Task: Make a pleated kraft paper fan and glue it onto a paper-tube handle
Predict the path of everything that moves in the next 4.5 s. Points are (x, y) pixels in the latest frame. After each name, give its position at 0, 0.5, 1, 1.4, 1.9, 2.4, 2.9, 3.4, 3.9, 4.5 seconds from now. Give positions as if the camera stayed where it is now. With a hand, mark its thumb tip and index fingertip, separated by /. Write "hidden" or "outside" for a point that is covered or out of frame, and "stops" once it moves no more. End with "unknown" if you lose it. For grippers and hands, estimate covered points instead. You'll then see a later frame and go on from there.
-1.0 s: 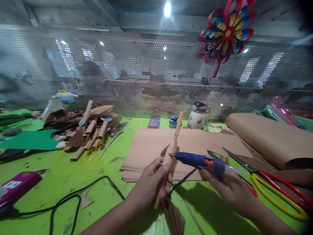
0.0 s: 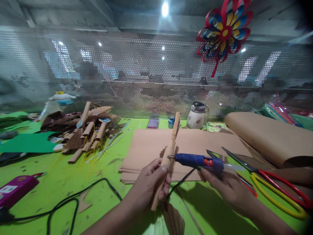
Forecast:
blue hot glue gun: (201, 163) (198, 163) (199, 165) (200, 160) (198, 163) (199, 163) (202, 161) (209, 151) (184, 135) (175, 149)
paper-tube handle with pleated kraft fan top: (168, 161) (167, 161) (166, 162) (168, 162) (168, 161) (167, 161) (167, 161) (158, 153) (153, 147) (150, 146)
small brown pleated paper fan: (163, 153) (163, 153) (163, 153) (163, 153) (163, 153) (163, 153) (163, 153) (163, 153) (163, 153) (163, 164)
left hand: (169, 166)/(170, 168) (168, 166)/(169, 170) (168, 165)/(168, 170) (168, 166)/(168, 171) (169, 166)/(170, 171) (168, 165)/(170, 169) (167, 165)/(167, 170) (161, 160)/(160, 165) (156, 156)/(156, 157) (151, 155)/(152, 157)
right hand: (203, 174)/(205, 183) (200, 173)/(203, 182) (203, 174)/(207, 185) (202, 171)/(206, 183) (201, 174)/(204, 184) (203, 174)/(205, 183) (203, 170)/(202, 179) (202, 155)/(204, 158) (183, 135)/(184, 131) (163, 163)/(161, 160)

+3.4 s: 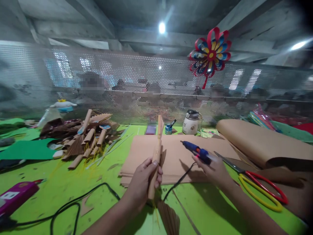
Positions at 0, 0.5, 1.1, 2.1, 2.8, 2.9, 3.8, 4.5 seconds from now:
blue hot glue gun: (197, 151) (178, 140) (185, 155) stops
paper-tube handle with pleated kraft fan top: (156, 157) (152, 151) (149, 151) (169, 162) (171, 177) (172, 178) (173, 178) (175, 169)
small brown pleated paper fan: (163, 157) (163, 157) (161, 167) (173, 173) hidden hidden hidden (177, 161)
left hand: (159, 162)/(159, 167) (155, 159)/(154, 160) (150, 159)/(151, 160) (169, 171)/(168, 173) (169, 169)/(172, 185) (170, 170)/(172, 185) (172, 173)/(172, 184) (171, 173)/(171, 182)
right hand: (195, 158)/(197, 161) (179, 141)/(180, 137) (161, 167)/(159, 165) (180, 157)/(177, 162) (177, 174)/(180, 178) (177, 175)/(180, 179) (178, 182)/(176, 183) (196, 172)/(186, 166)

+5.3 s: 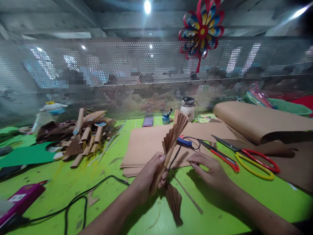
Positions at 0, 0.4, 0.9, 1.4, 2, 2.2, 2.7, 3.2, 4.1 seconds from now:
small brown pleated paper fan: (168, 142) (167, 141) (164, 139) (164, 138) (159, 137) (159, 138) (163, 140) (164, 143) (169, 150)
right hand: (193, 165)/(186, 164) (193, 167)/(186, 166) (193, 168)/(186, 168) (193, 167)/(186, 167) (196, 170)/(189, 169) (196, 172)/(189, 170) (192, 166)/(184, 162) (174, 158)/(168, 148) (174, 153)/(170, 155)

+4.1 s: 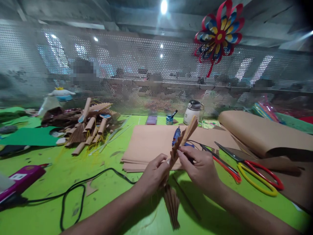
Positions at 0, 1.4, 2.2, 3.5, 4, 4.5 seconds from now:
paper-tube handle with pleated kraft fan top: (177, 153) (171, 149) (170, 150) (183, 147) (169, 142) (146, 127)
small brown pleated paper fan: (174, 150) (168, 137) (165, 134) (186, 125) (162, 128) (136, 113)
brown pleated paper fan piece: (172, 204) (172, 204) (172, 204) (172, 204) (172, 204) (169, 198)
left hand: (173, 159)/(172, 167) (162, 153)/(168, 161) (163, 153)/(169, 164) (144, 139)/(145, 138) (174, 159)/(174, 160) (153, 139)/(152, 141)
right hand: (180, 154)/(175, 156) (185, 150)/(182, 155) (181, 154)/(177, 157) (191, 139)/(187, 138) (168, 142)/(167, 143) (169, 214)/(182, 205)

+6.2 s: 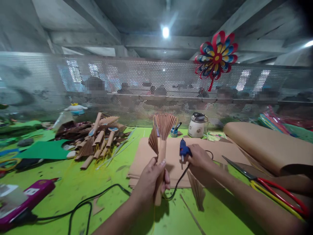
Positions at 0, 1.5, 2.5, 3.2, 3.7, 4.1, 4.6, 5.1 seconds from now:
blue hot glue gun: (184, 150) (202, 154) (200, 155) (200, 155) (198, 156) (201, 155) (200, 156) (205, 153)
paper-tube handle with pleated kraft fan top: (162, 155) (168, 160) (168, 163) (169, 165) stops
small brown pleated paper fan: (154, 140) (164, 143) hidden hidden hidden hidden hidden hidden
left hand: (166, 161)/(164, 167) (165, 162)/(176, 169) (165, 163)/(177, 170) (166, 164)/(179, 171) stops
right hand: (190, 155)/(187, 151) (206, 164)/(200, 178) (205, 165)/(198, 176) (205, 164)/(197, 173) (204, 165)/(196, 176) (206, 164)/(198, 174) (205, 166)/(198, 177) (209, 164)/(201, 176)

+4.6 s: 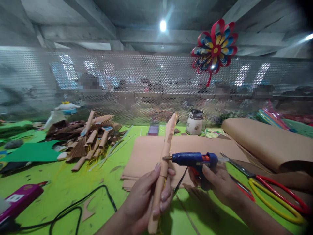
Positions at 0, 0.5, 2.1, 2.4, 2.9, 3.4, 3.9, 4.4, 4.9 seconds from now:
blue hot glue gun: (194, 160) (200, 158) hidden (178, 151) stops
paper-tube handle with pleated kraft fan top: (163, 170) (163, 169) (160, 163) (162, 160) (163, 161) (166, 161) (164, 160) (163, 161) (167, 167)
brown pleated paper fan piece: (196, 196) (196, 196) (196, 196) (196, 196) (195, 192) (189, 151) (179, 159) (184, 163) (194, 167)
left hand: (160, 166)/(174, 174) (159, 166)/(174, 174) (157, 162)/(166, 168) (159, 162)/(168, 169) (160, 164)/(170, 170) (172, 174)/(172, 176) (174, 177)/(174, 178) (174, 181)/(174, 183) (176, 186)/(178, 185)

